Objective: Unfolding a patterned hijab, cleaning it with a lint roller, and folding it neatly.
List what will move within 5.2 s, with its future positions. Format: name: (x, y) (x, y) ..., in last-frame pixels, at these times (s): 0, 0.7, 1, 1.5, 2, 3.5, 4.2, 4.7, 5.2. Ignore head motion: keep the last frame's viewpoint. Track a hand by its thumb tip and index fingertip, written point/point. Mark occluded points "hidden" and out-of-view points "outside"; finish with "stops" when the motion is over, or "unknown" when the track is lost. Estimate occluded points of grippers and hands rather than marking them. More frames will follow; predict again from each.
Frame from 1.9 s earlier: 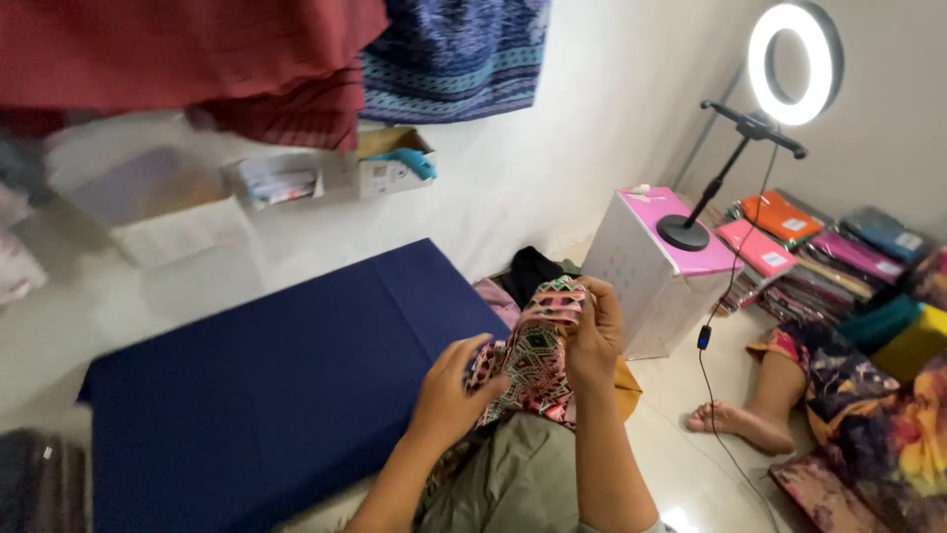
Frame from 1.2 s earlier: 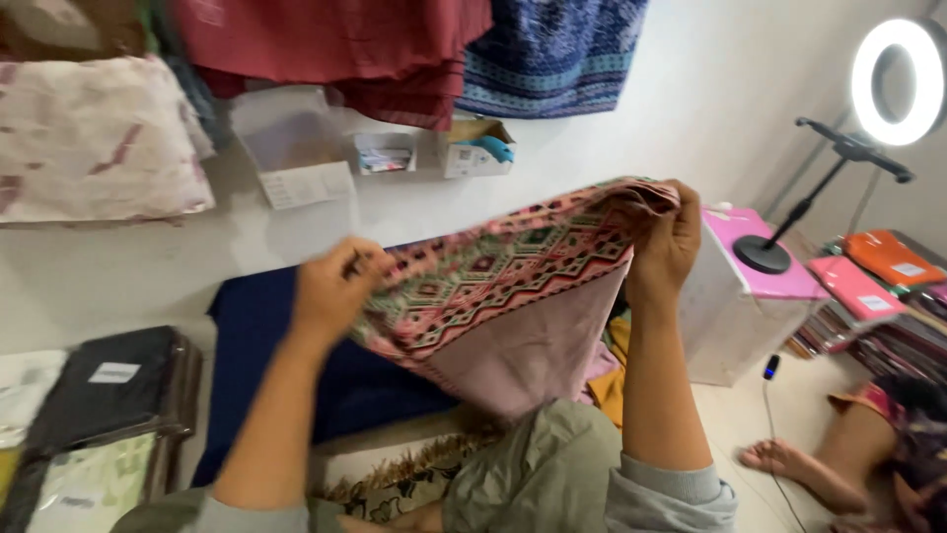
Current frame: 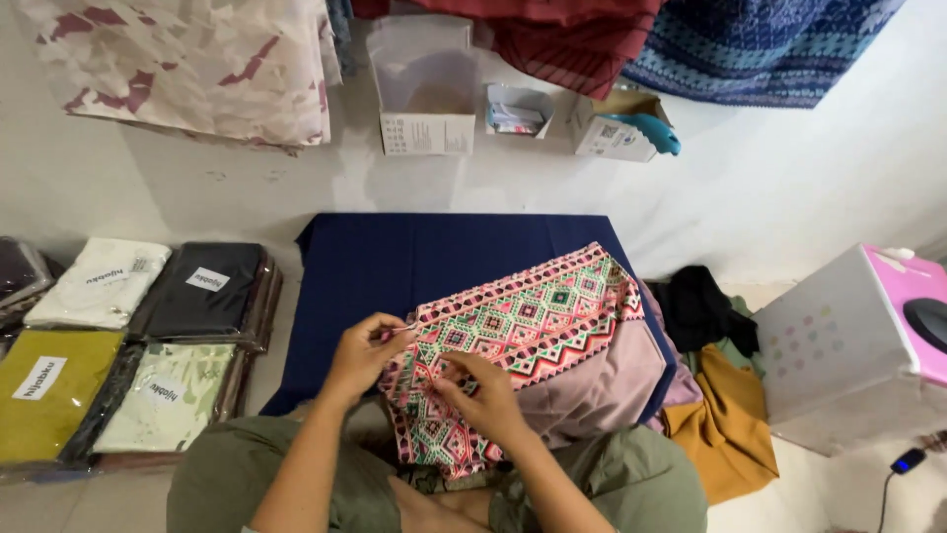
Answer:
mauve hijab with patterned border: (518, 355) (532, 357) (534, 359) (523, 371) (414, 368) (488, 432) (504, 363) (468, 333) (465, 294)
left hand: (412, 335)/(407, 335) (444, 363)/(444, 336) (427, 347)/(429, 325) (402, 350)/(384, 317) (235, 194)/(234, 173) (526, 386)/(553, 325) (305, 316)/(317, 305) (268, 190)/(262, 199) (327, 188)/(313, 192)
right hand: (435, 382)/(436, 357) (445, 371)/(446, 363) (471, 360)/(461, 367) (743, 393)/(737, 398) (565, 392)/(567, 403) (541, 348)/(537, 352) (832, 274)/(825, 281) (738, 217)/(740, 217) (647, 197)/(651, 197)

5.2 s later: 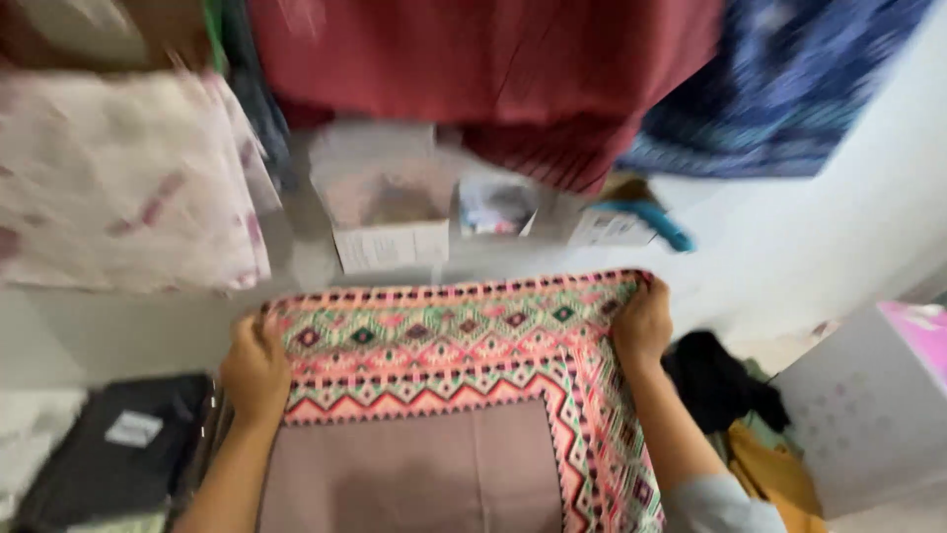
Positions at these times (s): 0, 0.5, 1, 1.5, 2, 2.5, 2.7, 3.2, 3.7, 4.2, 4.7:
mauve hijab with patterned border: (451, 415) (448, 446) (439, 474) (453, 485) (459, 482) (459, 491) (458, 449) stops
blue lint roller: (648, 218) (648, 218) (648, 218) (648, 218) (648, 218) (648, 218) (648, 218) (650, 202) (415, 503) (318, 359) (460, 489)
left hand: (272, 317)/(256, 321) (299, 346)/(276, 344) (200, 509)/outside outside outside outside (210, 482)/(208, 516) (182, 439)/(196, 452) (210, 429)/(222, 444) (243, 436)/(269, 413) (351, 432)/(332, 398)
right hand: (646, 284)/(649, 282) (587, 312)/(596, 312) (708, 473)/(709, 481) (683, 499)/(698, 492) (678, 498)/(694, 488) (686, 487)/(700, 478) (695, 376)/(701, 386) (677, 226)/(682, 194) outside/(449, 509) (329, 400)/(332, 365) outside/(485, 508)

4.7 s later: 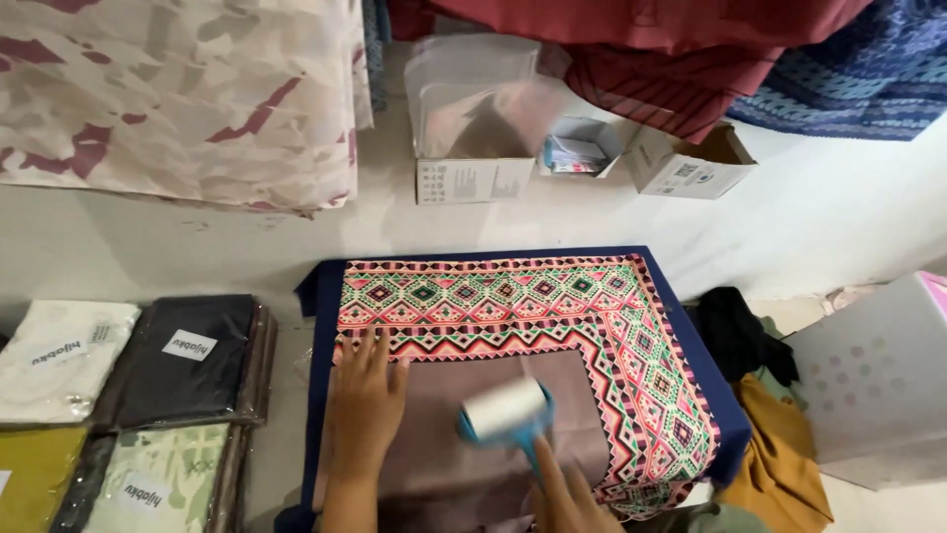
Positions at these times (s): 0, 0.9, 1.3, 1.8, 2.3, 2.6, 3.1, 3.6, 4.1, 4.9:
blue lint roller: (511, 420) (569, 448) (507, 263) (608, 472) (561, 258) (624, 397) (624, 298) (666, 388) (533, 428) (727, 415)
left hand: (407, 361)/(385, 328) (406, 369)/(381, 332) (402, 372)/(379, 334) (401, 371)/(379, 333) (393, 372)/(372, 334) (393, 370)/(370, 332) (388, 368)/(367, 332) (388, 370)/(368, 332) (352, 382)/(367, 348) (361, 399)/(394, 373)
right hand: (543, 490)/(538, 439) (592, 504)/(606, 449) (519, 301)/(524, 276) (639, 527)/(648, 471) (578, 294)/(579, 274) (644, 468)/(657, 419) (647, 343)/(649, 318) (687, 450)/(699, 411) (613, 467)/(587, 432) (810, 430)/(766, 405)

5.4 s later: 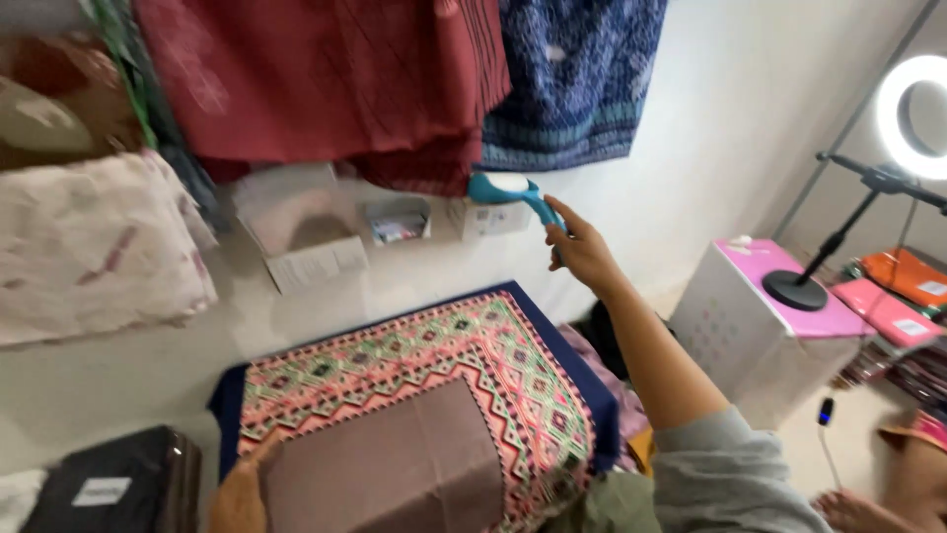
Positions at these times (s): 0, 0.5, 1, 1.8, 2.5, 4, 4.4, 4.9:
mauve hijab with patterned border: (407, 422) (407, 422) (408, 454) (416, 461) (401, 411) (404, 434) stops
blue lint roller: (513, 192) (488, 174) stops
left hand: (243, 462)/(279, 437) (208, 492)/(227, 488) outside outside (228, 351)/(224, 355) outside outside (241, 509)/(248, 502)
right hand: (551, 228)/(545, 201) (580, 360)/(571, 367) (577, 440)/(579, 434) (600, 418)/(598, 419) (512, 271)/(515, 276) (531, 432)/(546, 438) (534, 444)/(544, 456) (552, 394)/(528, 384)

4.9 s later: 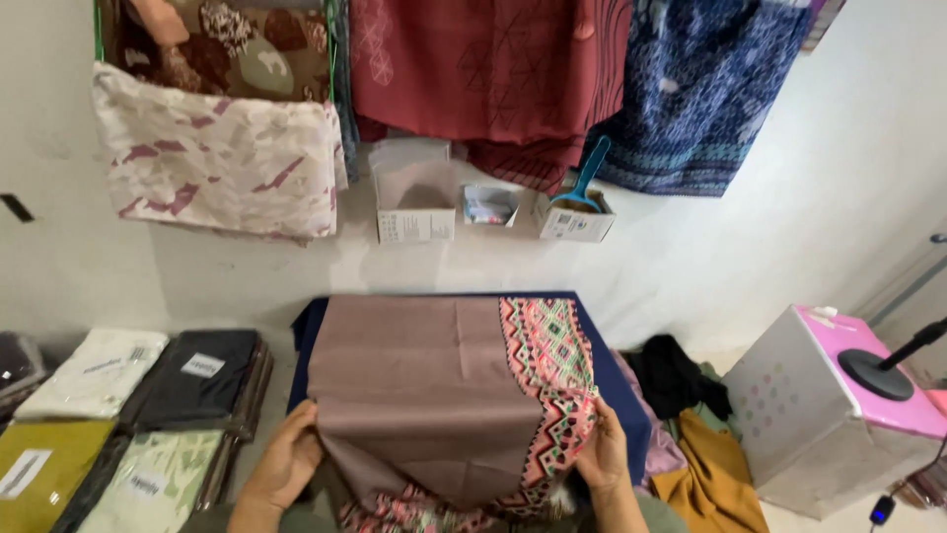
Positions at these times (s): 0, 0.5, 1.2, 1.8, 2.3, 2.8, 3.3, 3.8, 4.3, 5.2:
mauve hijab with patterned border: (451, 400) (452, 395) (453, 397) (453, 369) stops
blue lint roller: (583, 182) (583, 182) (583, 182) (583, 182) (583, 182) (592, 186) (592, 194) (587, 210) (501, 378) (426, 436)
left hand: (313, 410)/(319, 407) (301, 440)/(303, 439) (293, 452)/(293, 447) (376, 385)/(366, 352) (375, 388)/(361, 357) (354, 363)/(353, 362) (350, 359)/(352, 361) (344, 357)/(347, 354) (304, 346)/(311, 338) (337, 357)/(336, 353)
right hand: (599, 400)/(577, 386) (625, 442)/(647, 423) (611, 414)/(618, 396) (517, 386)/(519, 360) (529, 359)/(529, 334) (597, 176)/(623, 166) (603, 153)/(610, 160) (607, 197)/(612, 208) (567, 412)/(542, 388) (424, 421)/(422, 385)

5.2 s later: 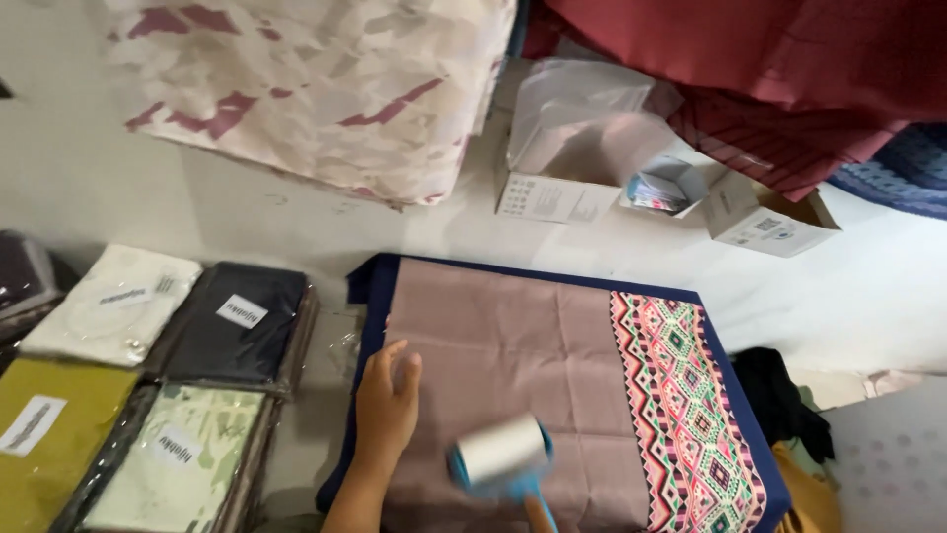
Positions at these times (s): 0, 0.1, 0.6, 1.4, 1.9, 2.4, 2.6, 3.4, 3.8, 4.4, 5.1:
mauve hijab with patterned border: (555, 400) (555, 400) (555, 400) (555, 400) (555, 400) (555, 400) (555, 400) (555, 400) (555, 400) (555, 400) (554, 425)
blue lint roller: (506, 463) (519, 493) (497, 274) (573, 308) (610, 470) (623, 305) (621, 300) (666, 303) (698, 396) (878, 232) (803, 237)
left hand: (412, 356)/(405, 340) (429, 367)/(413, 341) (442, 385)/(422, 345) (443, 386)/(419, 344) (437, 388)/(415, 344) (437, 385)/(411, 345) (433, 385)/(409, 345) (421, 384)/(400, 346) (427, 391)/(437, 388) (429, 399)/(439, 397) (375, 367)/(370, 346)
right hand: (508, 449)/(511, 403) (524, 463)/(529, 416) (505, 317)/(509, 287) (588, 359)/(591, 327) outside/(648, 498) (641, 346)/(643, 323) (645, 341)/(643, 319) (687, 343)/(689, 323) (729, 455)/(734, 420) outside/(946, 305) (783, 482)/(764, 491)

